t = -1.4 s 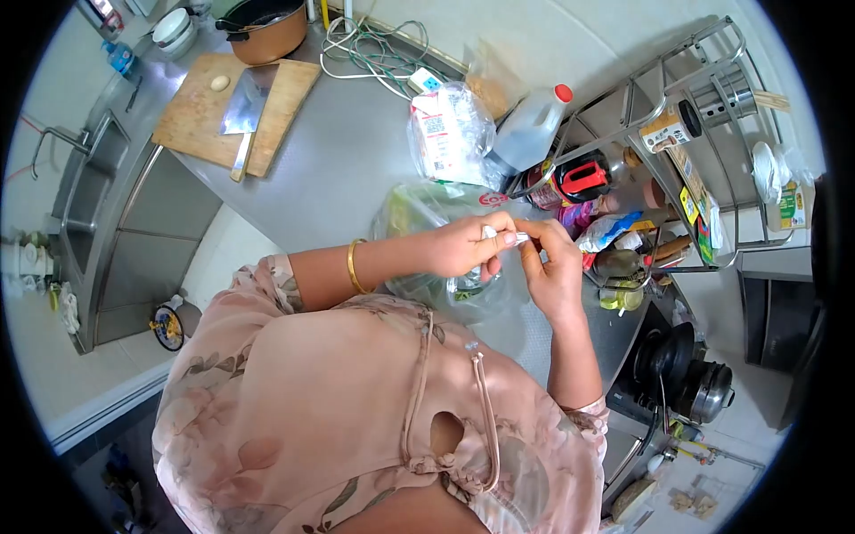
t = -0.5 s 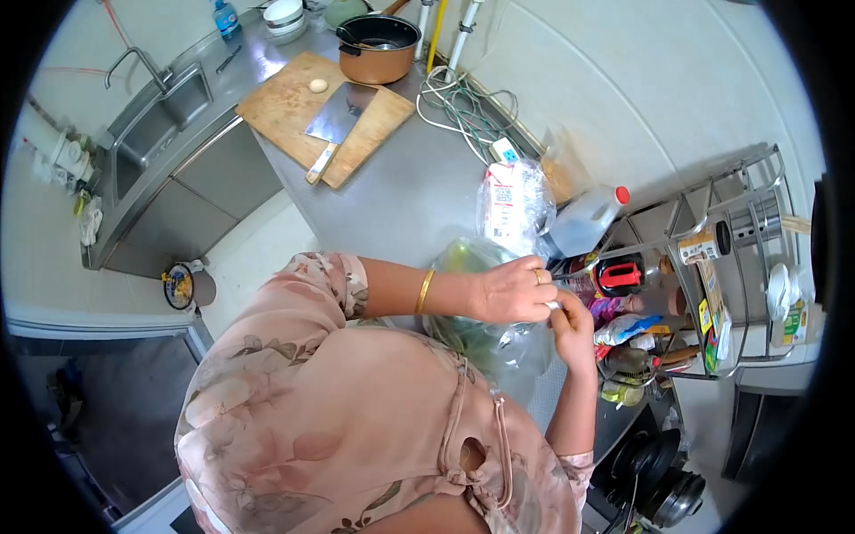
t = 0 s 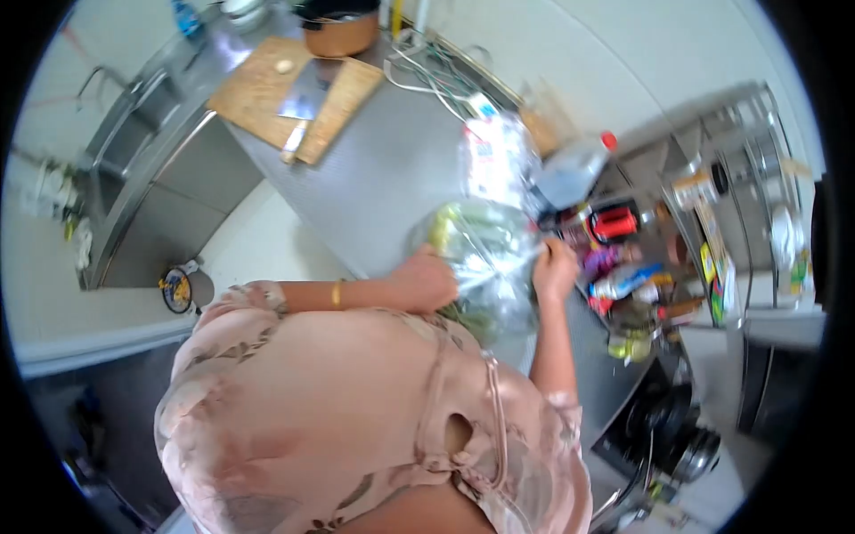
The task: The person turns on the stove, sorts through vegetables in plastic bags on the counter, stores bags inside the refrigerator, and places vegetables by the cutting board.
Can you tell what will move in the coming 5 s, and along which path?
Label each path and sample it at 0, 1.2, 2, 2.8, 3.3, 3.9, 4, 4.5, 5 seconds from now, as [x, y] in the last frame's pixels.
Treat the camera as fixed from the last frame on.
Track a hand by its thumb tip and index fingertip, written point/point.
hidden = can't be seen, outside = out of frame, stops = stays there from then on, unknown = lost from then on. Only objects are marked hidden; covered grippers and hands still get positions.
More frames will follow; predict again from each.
large translucent shopping bag: [481, 267] [504, 287] [505, 282] [490, 276] [489, 277] [485, 271] [487, 271] [491, 277] [493, 280]
left hand: [450, 296]/[437, 296] [521, 265]/[518, 259] [515, 281]/[516, 274] [524, 268]/[528, 264] [513, 265]/[515, 261] [488, 296]/[492, 291] [489, 301]/[496, 293] [483, 287]/[506, 262] [491, 282]/[499, 272]
right hand: [549, 248]/[549, 242] [524, 285]/[528, 264] [531, 304]/[529, 305] [522, 267]/[514, 257] [517, 269]/[511, 263] [516, 271]/[511, 260] [518, 273]/[514, 263] [525, 311]/[550, 298] [524, 308]/[553, 297]

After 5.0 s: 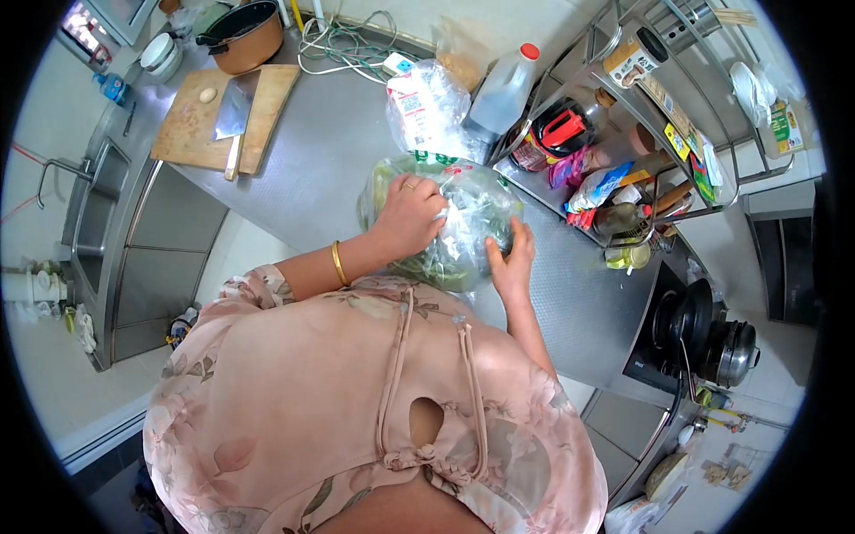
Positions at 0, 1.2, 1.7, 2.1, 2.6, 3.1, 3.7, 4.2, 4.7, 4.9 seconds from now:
large translucent shopping bag: [444, 220] [407, 219] [368, 244] [416, 218] [419, 217] [427, 221] [436, 221] [437, 229] [453, 227] [453, 230]
clear bag of yellow-green peppers: hidden hidden hidden [380, 192] [355, 211] [378, 214] [423, 205] [441, 224] [459, 227] [456, 227]
left hand: [440, 222]/[444, 209] [337, 211]/[351, 186] [312, 167]/[330, 146] [363, 239]/[366, 229] [380, 239]/[373, 217] [375, 233]/[373, 222] [432, 243]/[427, 238] [405, 220]/[401, 196] [420, 239]/[432, 210] [410, 242]/[412, 211]
right hand: [489, 241]/[517, 220] [515, 223]/[511, 211] [369, 237]/[355, 215] [408, 253]/[417, 228] [379, 269]/[375, 250] [409, 271]/[408, 247] [434, 230]/[449, 185] [449, 266]/[458, 238] [498, 276]/[493, 230] [500, 262]/[494, 243]

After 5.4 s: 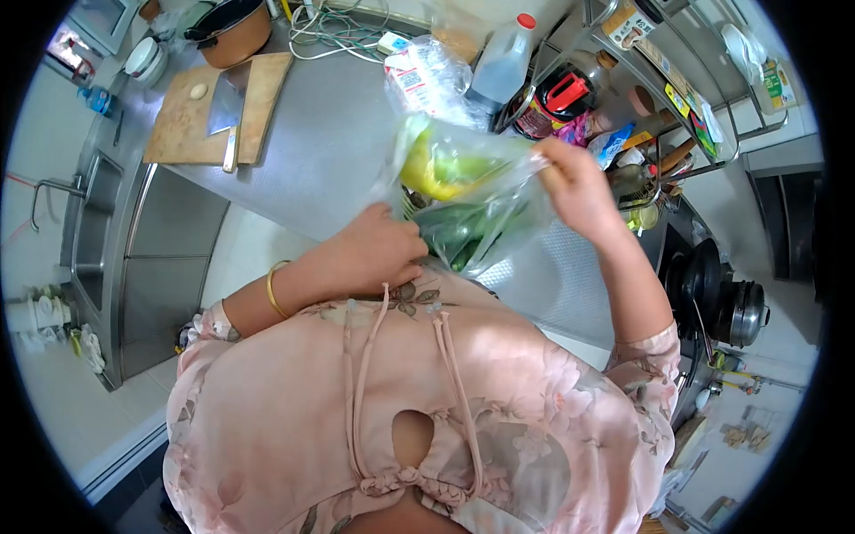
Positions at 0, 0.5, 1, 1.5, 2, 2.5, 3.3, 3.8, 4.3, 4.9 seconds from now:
large translucent shopping bag: [461, 203] [473, 189] [467, 196] [467, 196] [467, 196] [467, 196] [467, 196] [467, 196] [467, 196] [454, 201]
clear bag of cucumbers: [465, 227] [469, 212] [472, 225] [451, 219] [457, 212] [457, 215] [548, 149] [644, 243] [605, 235] [554, 225]
clear bag of yellow-green peppers: [448, 163] [468, 148] [465, 149] [465, 149] [465, 149] [465, 149] [465, 149] [465, 149] [465, 149] [459, 174]
left hand: [414, 276]/[413, 255] [425, 236]/[418, 207] [438, 219]/[448, 187] [409, 234]/[396, 214] [431, 220]/[427, 194] [412, 254]/[414, 202] [471, 141]/[487, 93] [603, 242]/[603, 208] [555, 277]/[563, 257] [421, 129]/[418, 124]
right hand: [537, 163]/[532, 159] [568, 128]/[558, 133] [531, 170]/[533, 133] [498, 241]/[486, 217] [466, 249]/[463, 235] [509, 155]/[506, 157] unknown

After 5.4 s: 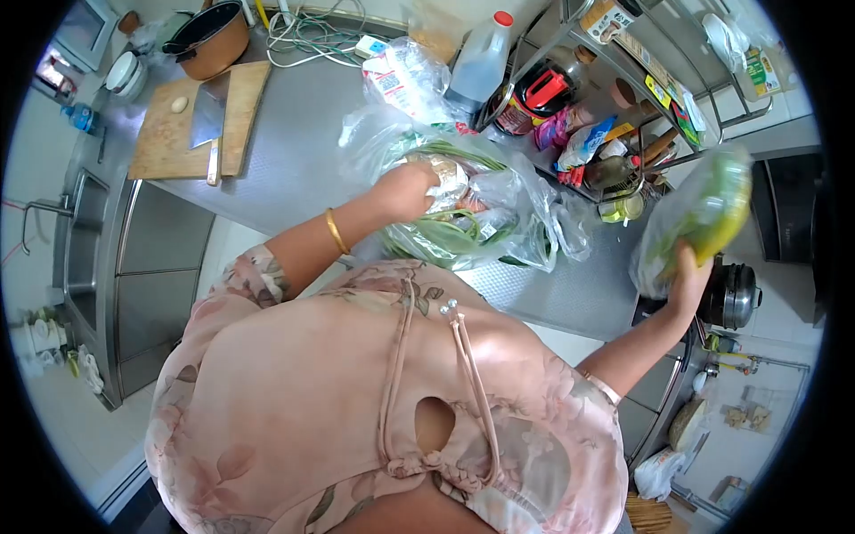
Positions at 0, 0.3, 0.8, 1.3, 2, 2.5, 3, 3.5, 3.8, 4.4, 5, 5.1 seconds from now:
clear bag of yellow-green peppers: [697, 218] [585, 252] [572, 241] stops
clear bag of potatoes with white label: [442, 183] [436, 182] [433, 183] [426, 177] [424, 180] [433, 180] [434, 178] [434, 181] [425, 173] stops
left hand: [427, 201]/[434, 185] [423, 202]/[428, 189] [408, 202]/[414, 193] [411, 184]/[408, 176] [413, 190]/[416, 182] [407, 163]/[402, 161] [412, 158]/[415, 153] [413, 194]/[428, 188] [428, 200]/[422, 194] stops
right hand: [678, 244]/[684, 225] [573, 266]/[585, 266] [521, 205]/[528, 186] [430, 197]/[439, 187] [430, 193]/[430, 184] [458, 150]/[459, 148] [422, 201]/[426, 206] [454, 189]/[458, 182] [446, 187]/[449, 179] [448, 181]/[452, 178] [436, 187]/[447, 181] [434, 184]/[445, 181]

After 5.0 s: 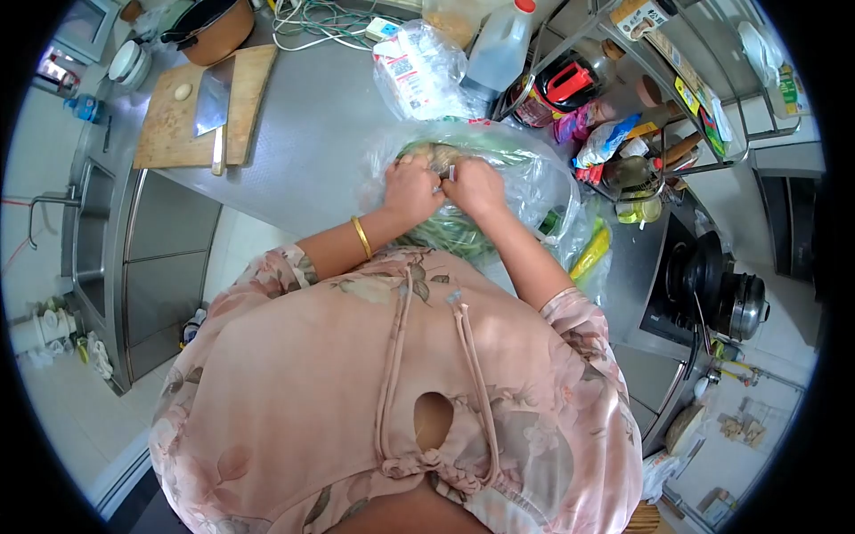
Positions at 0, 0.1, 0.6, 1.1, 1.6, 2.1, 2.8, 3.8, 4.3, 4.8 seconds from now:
clear bag of potatoes with white label: [436, 166] [433, 165] [435, 167] [442, 171] [448, 177] [443, 178] [436, 175] [441, 177] [436, 179] [446, 190]
left hand: [439, 193]/[436, 187] [437, 193]/[435, 188] [438, 195]/[438, 188] [448, 179]/[445, 176] [455, 169]/[457, 167] [429, 152]/[436, 146] [413, 188]/[417, 175] [417, 152]/[414, 131] [392, 135]/[396, 139] [428, 185]/[429, 149]
right hand: [448, 183]/[460, 176] [447, 180]/[458, 176] [454, 177]/[461, 177] [455, 186]/[468, 188] [462, 179]/[480, 175] [452, 189]/[456, 176] [458, 172]/[467, 165] [464, 179]/[482, 156] [493, 177]/[487, 166] [484, 200]/[481, 179]

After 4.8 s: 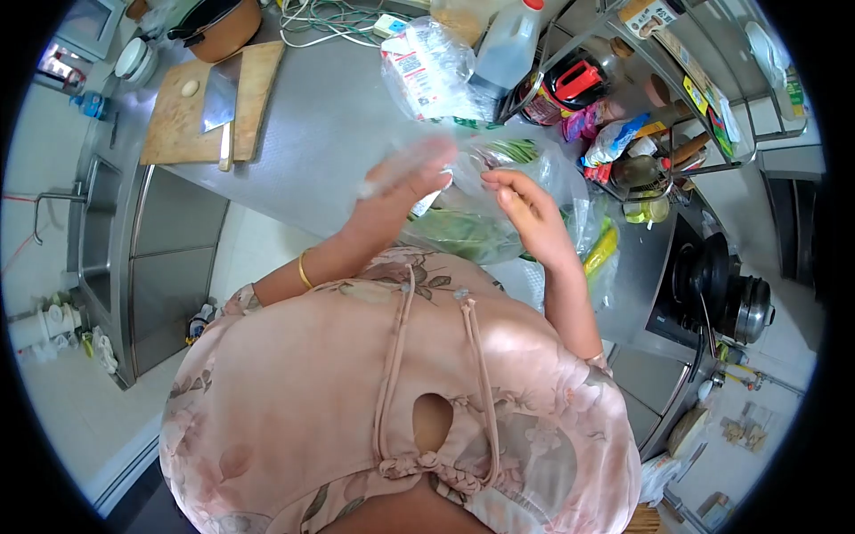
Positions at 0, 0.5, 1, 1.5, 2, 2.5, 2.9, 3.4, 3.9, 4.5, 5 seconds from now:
large translucent shopping bag: [474, 194] [474, 194] [474, 194] [474, 194] [474, 194] [474, 194] [474, 194] [474, 194] [474, 194] [463, 175] [471, 174]
clear bag of potatoes with white label: [454, 187] [454, 183] [463, 182] [436, 184] [429, 180] [433, 167] [436, 170] [445, 176] [441, 168] [444, 172] [446, 176]
left hand: [436, 182]/[438, 146] [455, 219]/[468, 200] [412, 240]/[406, 241] [394, 246]/[393, 241] [404, 226]/[393, 222] [419, 225]/[408, 225] [416, 220]/[410, 217] [415, 226]/[409, 224] [412, 221]/[403, 219] [379, 174]/[386, 179] [392, 166]/[403, 171]
right hand: [493, 197]/[490, 176] [484, 205]/[473, 188] [529, 162]/[516, 141] [461, 203]/[452, 192] [443, 199]/[443, 197] [451, 162]/[450, 149] [459, 172]/[462, 155] [475, 187]/[477, 166] [430, 181]/[431, 176] [433, 161]/[438, 145] [433, 162]/[437, 155]

